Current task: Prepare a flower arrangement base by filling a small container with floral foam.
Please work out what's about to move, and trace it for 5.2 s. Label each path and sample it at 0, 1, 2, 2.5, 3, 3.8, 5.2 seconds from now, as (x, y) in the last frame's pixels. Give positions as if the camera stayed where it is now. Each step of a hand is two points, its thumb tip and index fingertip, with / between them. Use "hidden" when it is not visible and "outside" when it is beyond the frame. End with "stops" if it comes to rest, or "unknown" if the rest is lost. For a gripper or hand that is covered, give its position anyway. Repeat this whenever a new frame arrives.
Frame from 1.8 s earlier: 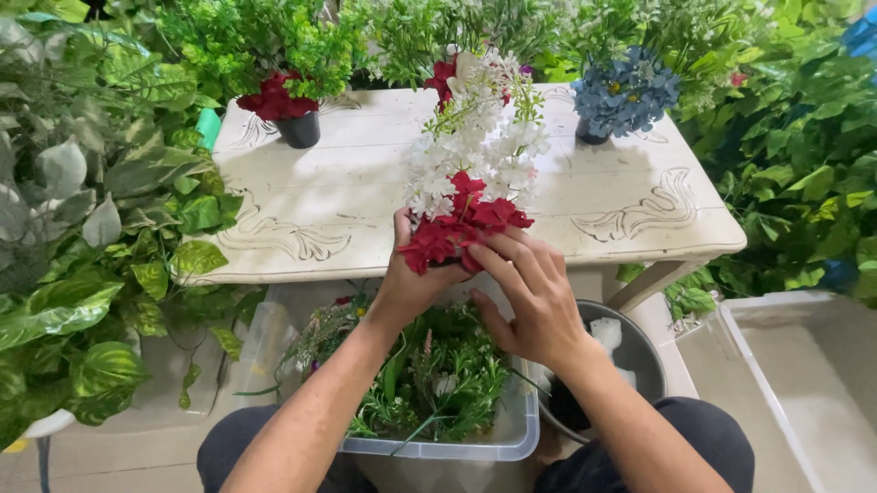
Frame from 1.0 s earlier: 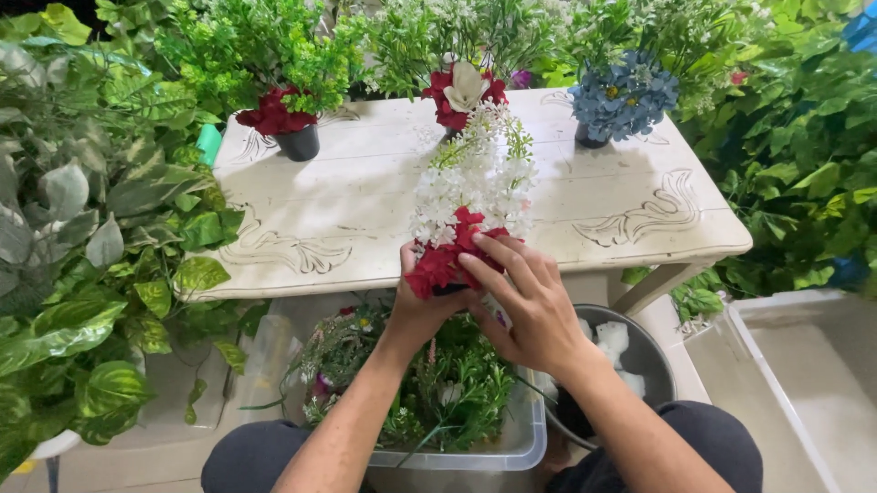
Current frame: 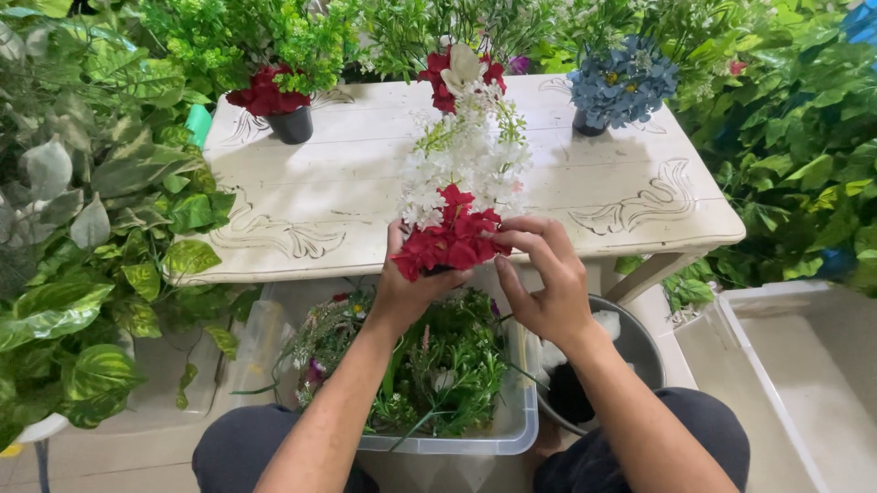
potted red and white flower arrangement: (455, 205) (455, 212) (473, 207) (444, 185) (341, 156) (210, 146) (364, 130)
left hand: (482, 280)/(433, 226) (478, 284)/(420, 229) (470, 274)/(433, 215) (446, 250)/(406, 207) (368, 220)/(332, 195) (276, 208)/(246, 196) (456, 239)/(447, 218)
right hand: (501, 252)/(492, 238) (476, 267)/(475, 246) (471, 259)/(478, 230) (448, 245)/(461, 212) (372, 211)/(388, 180) (262, 198)/(275, 163) (454, 235)/(452, 215)

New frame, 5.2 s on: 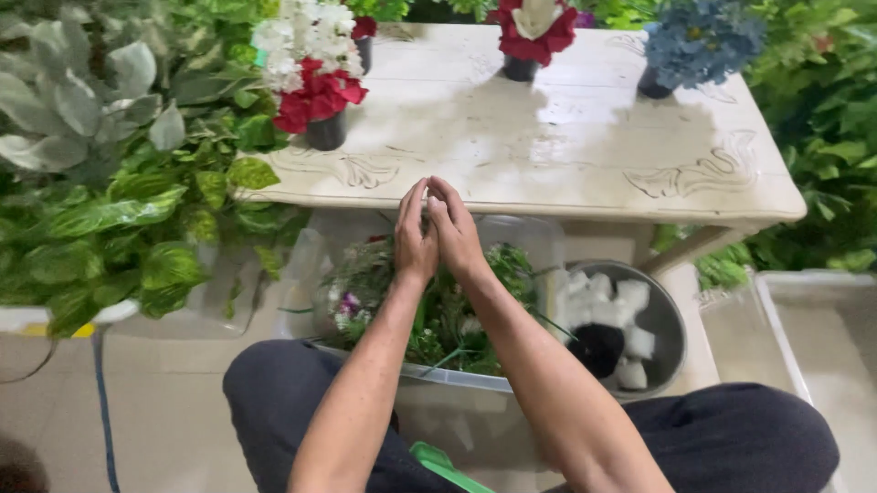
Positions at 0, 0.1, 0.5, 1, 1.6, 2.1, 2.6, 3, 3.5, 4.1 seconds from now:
small black plastic pot: (598, 348) (598, 348) (598, 348) (598, 339) (597, 343) (599, 346) (612, 339) (601, 314) (603, 288) (613, 301)
white foam block: hidden hidden hidden hidden hidden hidden hidden hidden (589, 318) (650, 284)
left hand: (435, 203)/(427, 181) (461, 215)/(453, 187) (578, 276)/(579, 245) (566, 369)/(568, 341) (580, 365)/(573, 339) (578, 373)/(571, 351) (613, 385)/(588, 301) (568, 343)/(570, 288) (580, 317)/(563, 265) (580, 325)/(586, 272)
right hand: (432, 199)/(432, 177) (458, 207)/(456, 182) (593, 255)/(584, 236) (583, 349)/(603, 343) (590, 361)/(596, 349) (592, 366)/(592, 362) (608, 334)/(610, 333) (619, 327)/(614, 326) (571, 332)/(584, 308) (646, 290)/(690, 281)

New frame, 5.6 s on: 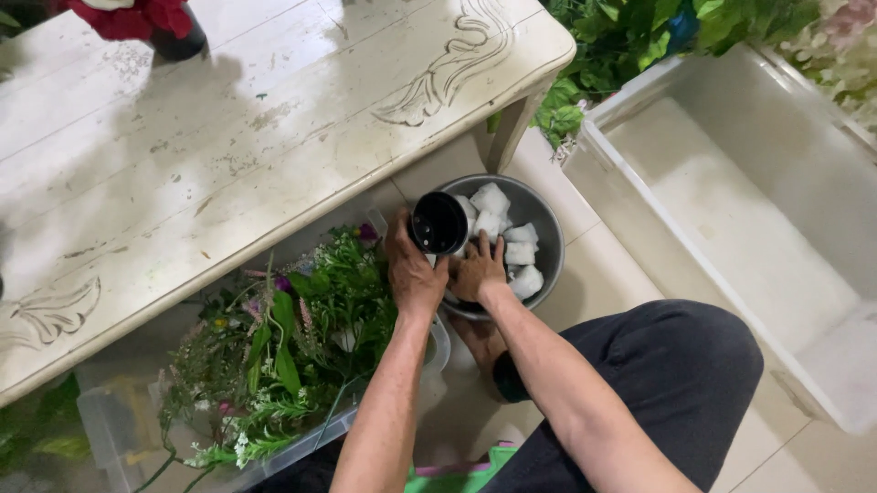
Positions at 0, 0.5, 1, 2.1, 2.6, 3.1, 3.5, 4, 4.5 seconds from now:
small black plastic pot: (438, 225) (438, 223) (459, 236) (464, 242) (450, 233) (438, 230) (440, 231) (439, 231) (450, 231)
white foam block: hidden (474, 239) (487, 206) (459, 252) (446, 244) (437, 239) (439, 240) (437, 240) (447, 242)
white foam block: hidden hidden hidden hidden hidden hidden hidden (481, 220) (500, 226)
left hand: (447, 250)/(401, 211) (448, 250)/(403, 209) (466, 264)/(430, 212) (465, 271)/(456, 236) (463, 259)/(437, 230) (456, 255)/(426, 231) (460, 253)/(429, 231) (456, 252)/(426, 232) (462, 260)/(434, 233)
right hand: (447, 281)/(452, 260) (447, 266)/(461, 259) (490, 229)/(491, 182) (534, 216)/(527, 203) (500, 261)/(518, 235) (473, 235)/(460, 207) (469, 243)/(471, 221) (473, 230)/(481, 215) (495, 236)/(502, 219)

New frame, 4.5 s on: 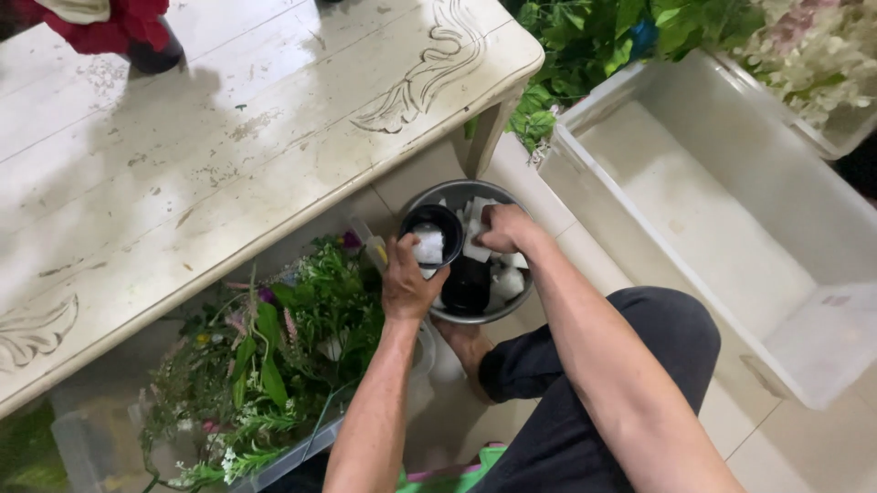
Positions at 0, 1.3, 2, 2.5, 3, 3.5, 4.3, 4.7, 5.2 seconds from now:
white foam block: (429, 248) (432, 242) (444, 217) (432, 235) (434, 233) (431, 235) (431, 238) (434, 241) (439, 243)
white foam block: (480, 230) (469, 226) (484, 217) (467, 243) hidden hidden hidden (490, 235) (475, 211)
left hand: (445, 264)/(416, 239) (447, 268)/(422, 243) (446, 268)/(412, 230) (446, 269)/(403, 224) (449, 267)/(412, 227) (448, 267)/(410, 222) (447, 257)/(418, 203) (430, 235)/(420, 212) (437, 236)/(422, 213)
right hand: (475, 240)/(481, 224) (462, 242)/(468, 212) (460, 230)/(464, 205) (444, 258)/(447, 197) (445, 240)/(454, 233) (443, 247)/(435, 210) (455, 252)/(449, 238) (464, 224)/(457, 224) (464, 209)/(463, 186)

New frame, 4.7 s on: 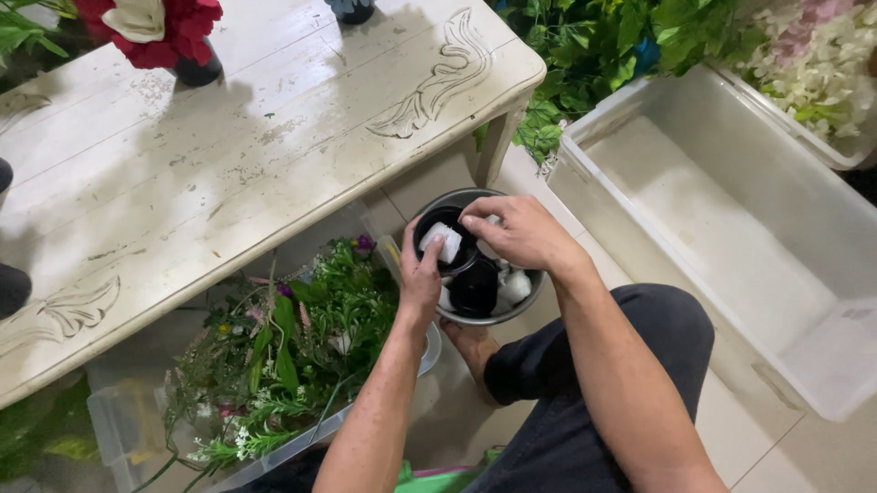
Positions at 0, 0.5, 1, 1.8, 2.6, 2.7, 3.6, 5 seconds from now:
white foam block: (491, 233) (477, 211) (464, 214) (449, 220) (447, 213) (446, 213) (452, 219) (445, 217)
left hand: (437, 235)/(429, 214) (442, 236)/(430, 214) (441, 240)/(424, 217) (434, 244)/(420, 221) (465, 239)/(416, 205) (463, 237)/(416, 205) (470, 242)/(433, 196) (446, 238)/(417, 203)
right hand: (466, 221)/(461, 222) (467, 208)/(467, 187) (457, 225)/(467, 196) (450, 233)/(454, 212) (439, 203)/(433, 196) (438, 203)/(432, 196) (448, 205)/(449, 193) (462, 226)/(433, 191)

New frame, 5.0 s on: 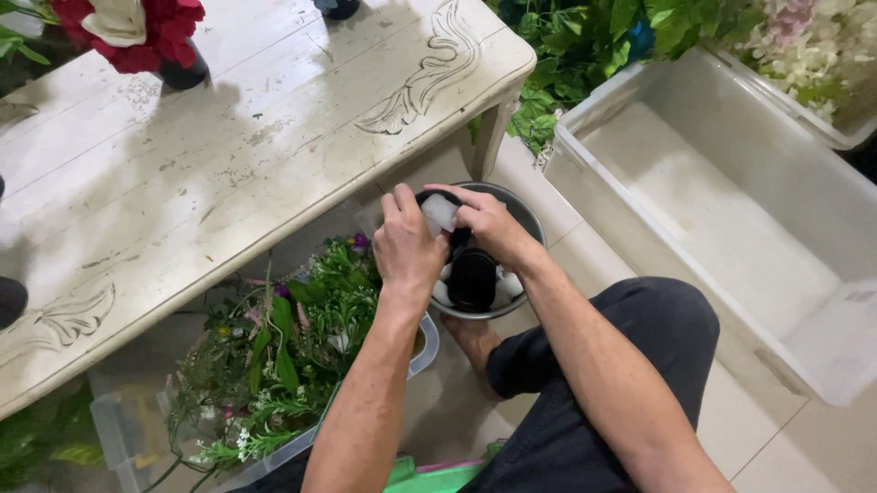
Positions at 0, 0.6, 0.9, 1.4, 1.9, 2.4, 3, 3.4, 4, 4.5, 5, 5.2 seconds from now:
small black plastic pot: (441, 219) (447, 223) (446, 231) (413, 226) (399, 251) (425, 257) (426, 251) (420, 244) (415, 247) (425, 252) stops
white foam block: hidden hidden (445, 247) (419, 236) (406, 260) (430, 266) (431, 259) (431, 251) (426, 256) (436, 259) stops
white foam block: (438, 212) (444, 215) (448, 213) (408, 213) (395, 238) (421, 243) (422, 237) (411, 232) (407, 236) (415, 241) stops
white foam block: hidden hidden hidden (433, 286) (433, 286) (449, 240) (476, 160) (468, 201) (508, 232) (528, 248) stops
left hand: (441, 233)/(410, 199) (449, 244)/(415, 203) (458, 225)/(424, 215) (404, 210)/(396, 201) (378, 244)/(406, 231) (399, 247)/(409, 232) (403, 240)/(407, 227) (413, 235)/(397, 218) (413, 244)/(396, 229) (419, 250)/(403, 226) stops
right hand: (455, 221)/(426, 187) (459, 226)/(422, 188) (459, 223)/(430, 195) (474, 194)/(471, 190) (446, 289)/(439, 271) (421, 288)/(428, 281) (468, 168)/(485, 138) (463, 208)/(471, 184) (499, 244)/(506, 229) (459, 267)/(461, 249) (470, 258)/(462, 248) (470, 258)/(471, 246)

